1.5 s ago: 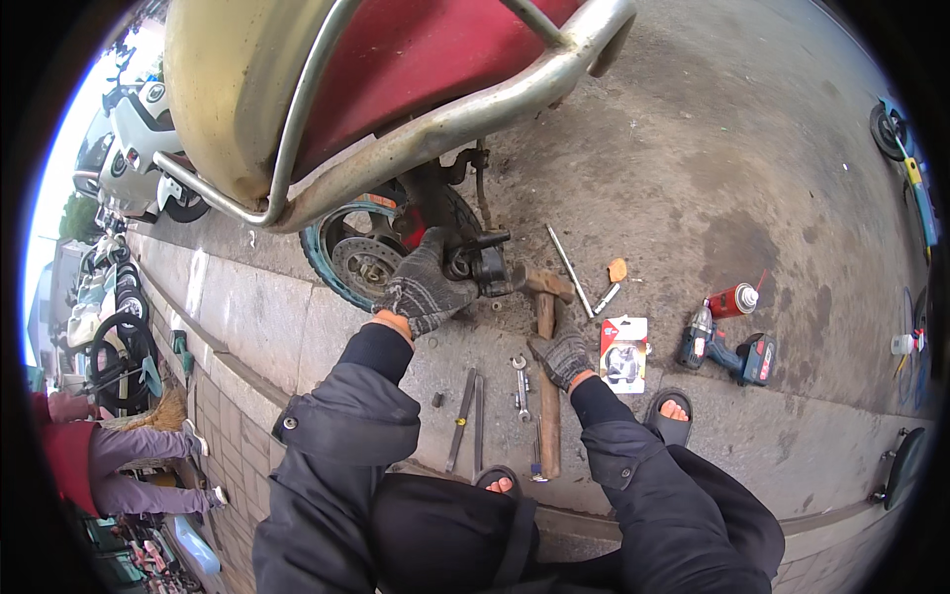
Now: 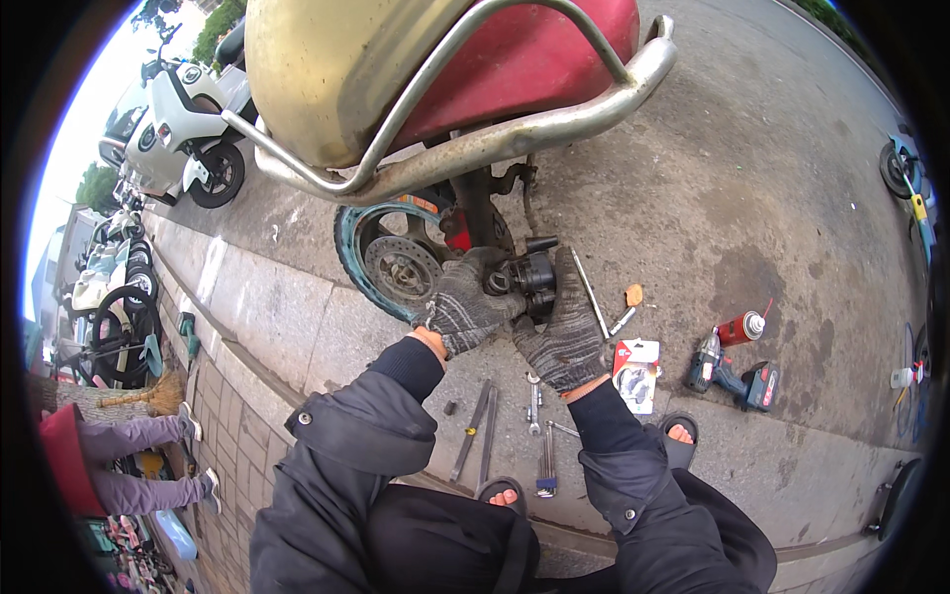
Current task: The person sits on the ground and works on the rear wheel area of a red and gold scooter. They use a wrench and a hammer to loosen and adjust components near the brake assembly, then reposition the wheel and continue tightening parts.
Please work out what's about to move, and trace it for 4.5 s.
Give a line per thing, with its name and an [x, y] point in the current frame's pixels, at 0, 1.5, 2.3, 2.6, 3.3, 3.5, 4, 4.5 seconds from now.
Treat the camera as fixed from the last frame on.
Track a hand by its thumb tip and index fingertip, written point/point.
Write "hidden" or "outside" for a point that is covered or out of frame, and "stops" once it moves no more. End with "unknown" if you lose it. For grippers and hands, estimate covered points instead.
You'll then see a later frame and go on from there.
rusty hammer with wooden handle: hidden hidden hidden hidden hidden hidden [591, 432] [584, 380]
long socket extension bar: hidden [522, 308] [464, 401] [472, 398] [505, 358] [484, 369] [483, 324] [519, 360]
black brake caliper: [525, 275] [532, 277] [539, 274] [541, 283] [541, 286] [543, 284] [544, 285] [519, 261]
left hand: [516, 303]/[501, 253] [593, 445]/[588, 428] [514, 304]/[538, 283] [505, 297]/[537, 275] [547, 281]/[551, 247] [541, 285]/[547, 241] [542, 271]/[554, 253] [519, 281]/[531, 258]
right hand: [517, 324]/[554, 258] [509, 296]/[544, 253] [509, 313]/[536, 258] [506, 306]/[524, 259] [542, 265]/[531, 261] [517, 292]/[530, 252] [515, 321]/[544, 257] [574, 416]/[593, 401]

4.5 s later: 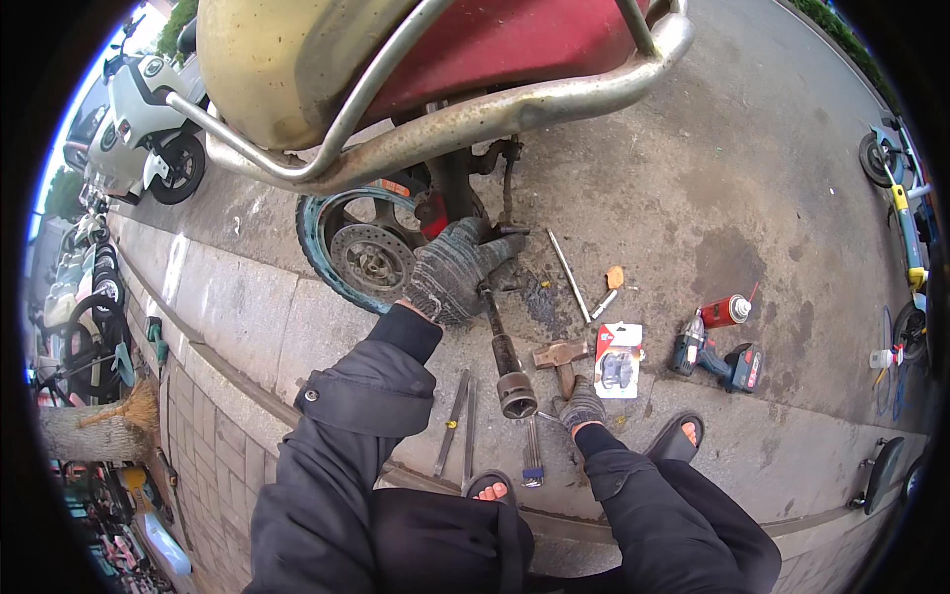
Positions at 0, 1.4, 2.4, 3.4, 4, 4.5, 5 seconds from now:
rusty hammer with wooden handle: [564, 365] [610, 407] [543, 431] [534, 405] [535, 419] [655, 465] [595, 459]
long socket extension bar: [503, 353] [521, 318] [504, 305] [504, 293] [515, 304] [534, 342] [542, 338]
left hand: [500, 269]/[513, 244] [492, 256]/[476, 216] [476, 271]/[488, 256] [477, 241]/[506, 244] [483, 240]/[515, 245] [476, 237]/[500, 244] [479, 234]/[494, 248]
right hand: [557, 403]/[575, 386] [528, 409]/[555, 369] [512, 455]/[518, 410] [507, 440]/[508, 396] [514, 435]/[507, 390] [590, 457]/[596, 430] [575, 476]/[576, 445]

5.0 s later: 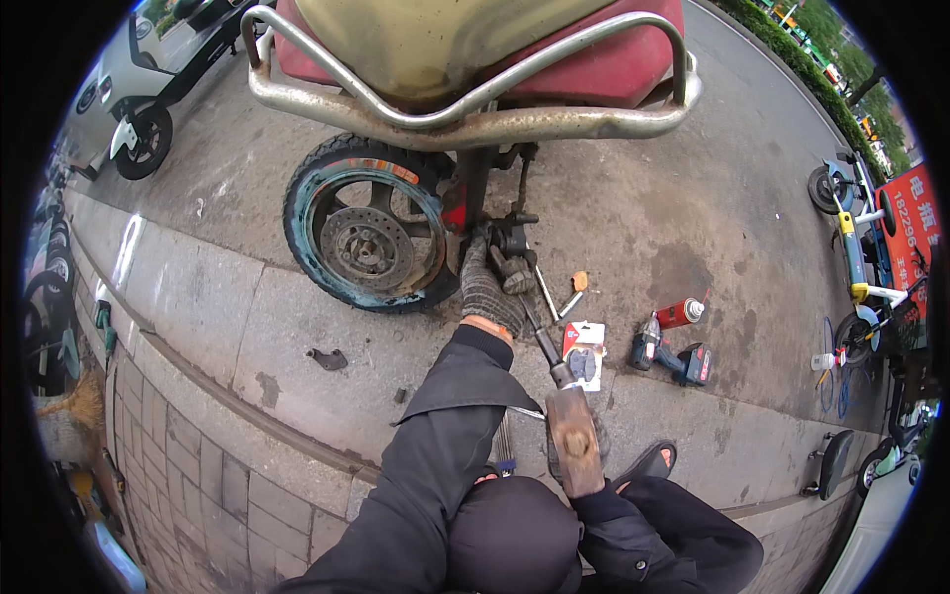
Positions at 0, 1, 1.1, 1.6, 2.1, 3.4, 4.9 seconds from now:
rusty hammer with wooden handle: [574, 441] [592, 426] [609, 448] [580, 425] [614, 460] [558, 383] [623, 443]
long socket extension bar: [536, 324] [539, 315] [540, 322] [540, 322] [535, 318] [523, 282] [535, 320]
left hand: [482, 227]/[497, 239] [483, 228]/[502, 234] [480, 228]/[499, 235] [480, 225]/[498, 236] [481, 224]/[500, 235] [503, 231]/[520, 230] [469, 224]/[501, 237]
right hand: [561, 457]/[561, 426] [566, 441]/[575, 414] [566, 439]/[573, 413] [564, 436]/[575, 409] [576, 438]/[580, 416] [525, 395]/[535, 355] [570, 437]/[589, 411]

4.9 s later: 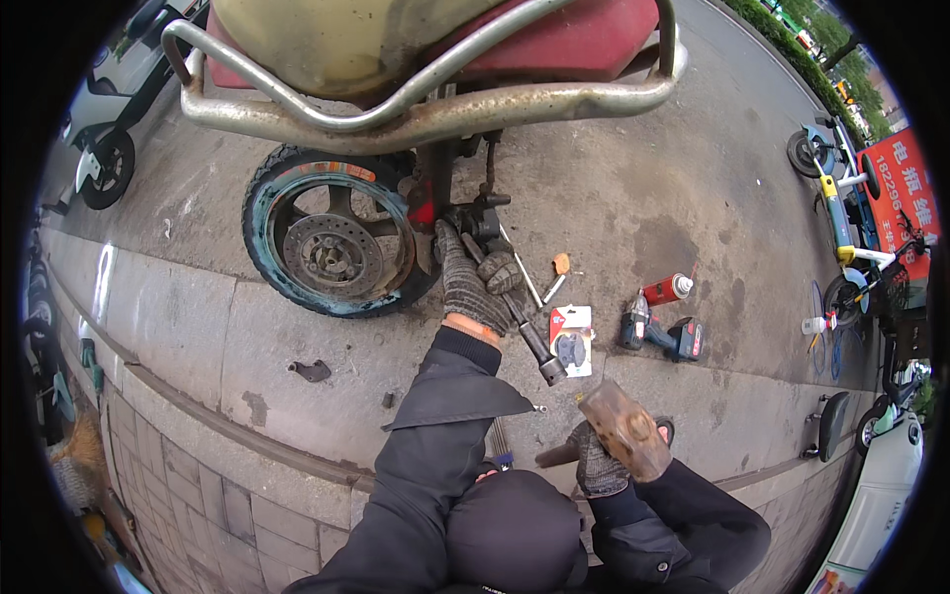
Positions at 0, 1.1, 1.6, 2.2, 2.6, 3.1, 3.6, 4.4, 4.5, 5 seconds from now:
rusty hammer with wooden handle: [620, 432] [616, 458] [593, 408] [581, 417] [582, 406] [602, 438] [622, 453] [621, 417] [622, 415] [655, 443]
long socket extension bar: [518, 316] [520, 311] [520, 305] [514, 305] [522, 298] [521, 306] [521, 306] [540, 298] stops
black brake caliper: [479, 221] [480, 216] [477, 210] [479, 210] [479, 201] [480, 205] [478, 203] [483, 199] [480, 198] [488, 204]
left hand: [438, 221]/[474, 231] [439, 217]/[474, 224] [440, 211]/[473, 217] [438, 213]/[476, 221] [439, 207]/[477, 212] [433, 210]/[476, 213] [442, 204]/[477, 208] [448, 205]/[490, 199] [447, 207]/[491, 199] [460, 212]/[501, 211]
right hand: [565, 431]/[582, 402] [550, 433]/[576, 403] [574, 425]/[587, 395] [568, 423]/[569, 398] [563, 419]/[576, 391] [578, 448]/[589, 419] [561, 422]/[574, 395] [592, 423]/[603, 404] [604, 419]/[604, 407] [628, 461]/[632, 459]

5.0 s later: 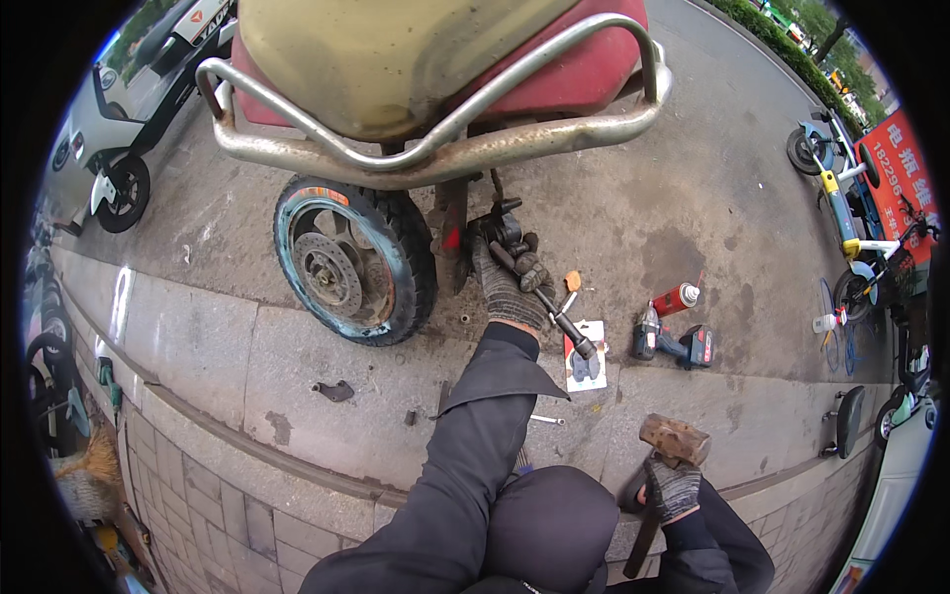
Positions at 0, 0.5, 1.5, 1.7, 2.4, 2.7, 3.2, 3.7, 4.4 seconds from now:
rusty hammer with wooden handle: [671, 448] [746, 335] [646, 365] [717, 450] stops
long socket extension bar: [555, 312] [554, 330] [513, 330] [506, 317] [516, 231] [546, 229] [558, 240] [554, 235] [591, 259]
black brake caliper: [500, 227] [495, 235] [471, 242] [464, 243] [487, 240] [502, 242] [523, 244] [533, 245] [523, 247]
left hand: [474, 235]/[512, 233] [466, 239]/[497, 244] [433, 242]/[484, 251] [429, 244]/[477, 248] [445, 263]/[480, 265] [494, 271]/[477, 249] [519, 274]/[498, 238] [521, 275]/[496, 221] [518, 259]/[499, 226]
right hand: [644, 468]/[649, 465] [731, 372]/[734, 342] [619, 361]/[624, 347] [555, 332]/[537, 294] [485, 258]/[489, 264] [509, 251]/[505, 234] [534, 264]/[533, 256] [527, 280]/[533, 226] [585, 287]/[575, 262]

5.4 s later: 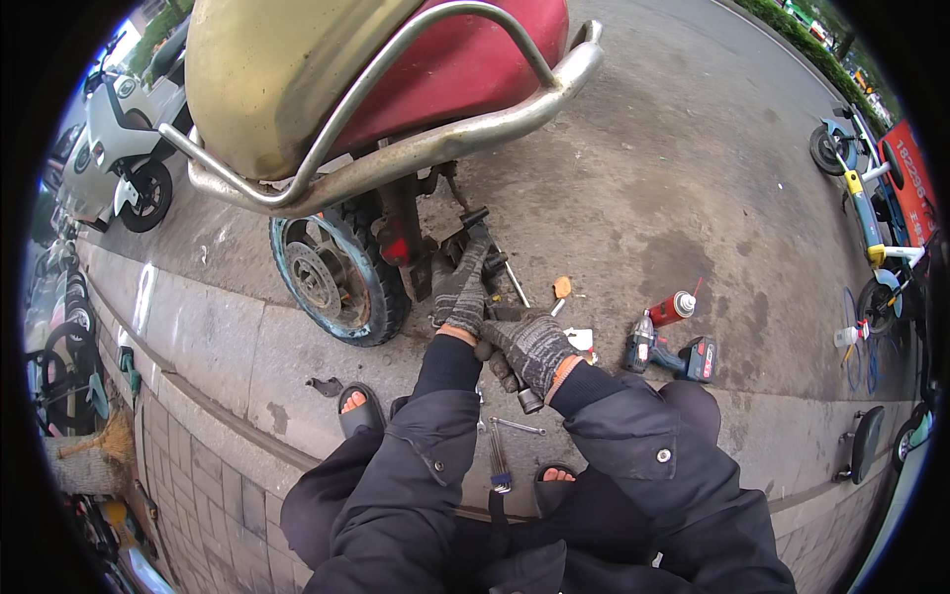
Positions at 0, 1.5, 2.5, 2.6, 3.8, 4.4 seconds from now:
rusty hammer with wooden handle: hidden hidden hidden hidden [588, 385] [561, 472]
long socket extension bar: [514, 379] [432, 374] [405, 388] [405, 377] [462, 365] [471, 363]
black brake caliper: [475, 247] [424, 251] stops
left hand: [471, 238]/[464, 241] [392, 280]/[405, 265] [406, 308]/[417, 320] [402, 306]/[415, 312] [450, 301]/[458, 322] [457, 308]/[467, 324]
right hand: [483, 322]/[485, 347] [402, 319]/[398, 333] [436, 412]/[436, 380] [520, 409]/[515, 371] [626, 424]/[606, 378] [565, 490]/[548, 460]

